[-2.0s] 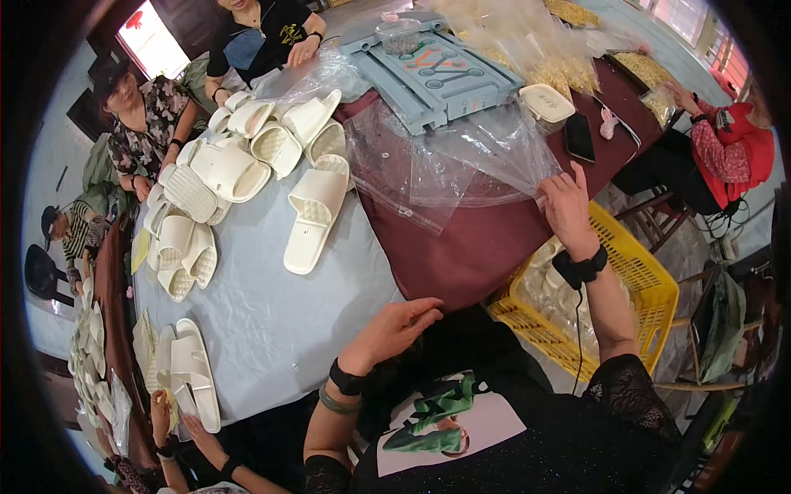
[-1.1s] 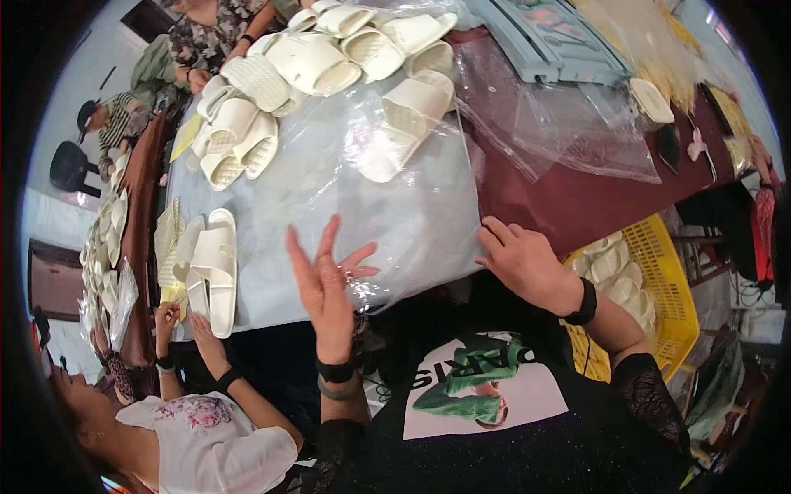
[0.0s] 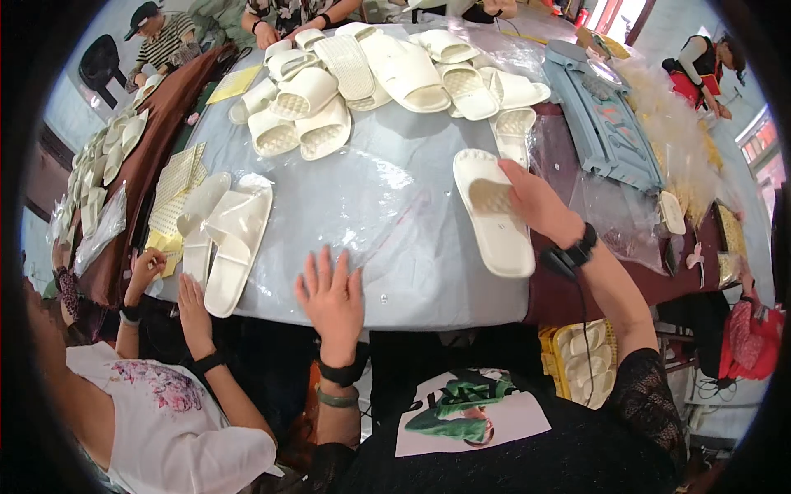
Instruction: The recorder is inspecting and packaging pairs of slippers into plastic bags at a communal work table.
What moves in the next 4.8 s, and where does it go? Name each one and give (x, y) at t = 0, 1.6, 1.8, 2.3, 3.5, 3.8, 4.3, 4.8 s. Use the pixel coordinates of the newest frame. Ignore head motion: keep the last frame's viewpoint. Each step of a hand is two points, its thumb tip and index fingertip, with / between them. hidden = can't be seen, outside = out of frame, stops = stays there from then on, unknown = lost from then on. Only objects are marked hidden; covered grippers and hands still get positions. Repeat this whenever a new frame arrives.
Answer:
clear plastic bag: (361, 228) (344, 199) (344, 205) (326, 217) (371, 231) (367, 226) (359, 228) (354, 221)
white slipper: (492, 212) (555, 155) stops
white slipper: (405, 72) (405, 72) (405, 73) (428, 158) (487, 258) (490, 263) (541, 315) (521, 304)
white slipper: (467, 89) (467, 89) (467, 89) (493, 129) (523, 183) (516, 202) (525, 238) (509, 226)
left hand: (356, 273)/(347, 254) (354, 272)/(345, 255) (351, 275)/(343, 259) (371, 280)/(363, 261) (378, 298)/(375, 284) (387, 294)/(382, 283) (429, 275)/(405, 245) (391, 245)/(394, 235)
right hand: (512, 191)/(502, 164) (439, 110)/(436, 97) (436, 100)/(433, 89) (497, 164)/(489, 154) (540, 224)/(493, 200) (548, 250)/(522, 235) (565, 252)/(553, 244) (519, 258)/(510, 235)

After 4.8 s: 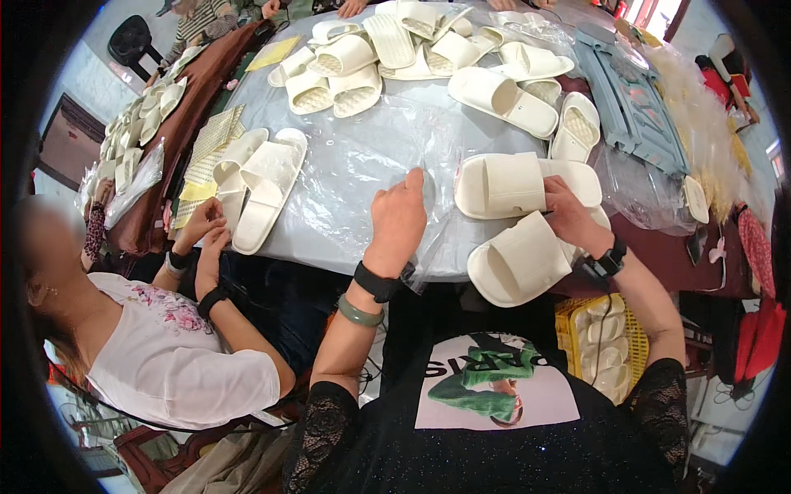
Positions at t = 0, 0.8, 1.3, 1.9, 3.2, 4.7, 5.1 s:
clear plastic bag: (377, 170) (362, 170) (356, 181) (364, 164) (373, 140) (377, 127) (386, 137)
white slipper: (531, 257) (519, 261) (513, 243) (494, 244) (464, 207) (456, 229) (453, 202)
white slipper: (525, 185) (511, 189) (505, 182) (517, 182) (503, 166) (482, 162) (482, 161)
left hand: (411, 196)/(414, 186) (402, 195)/(402, 186) (430, 210)/(436, 191) (444, 194)/(440, 178) (413, 221)/(410, 185) (401, 173)/(403, 142) (422, 202)/(435, 170)
right hand: (535, 219)/(526, 194) (527, 215)/(516, 195) (524, 206)/(516, 189) (512, 207)/(507, 190) (485, 180)/(492, 174) (461, 201)/(458, 182) (465, 169)/(471, 155)

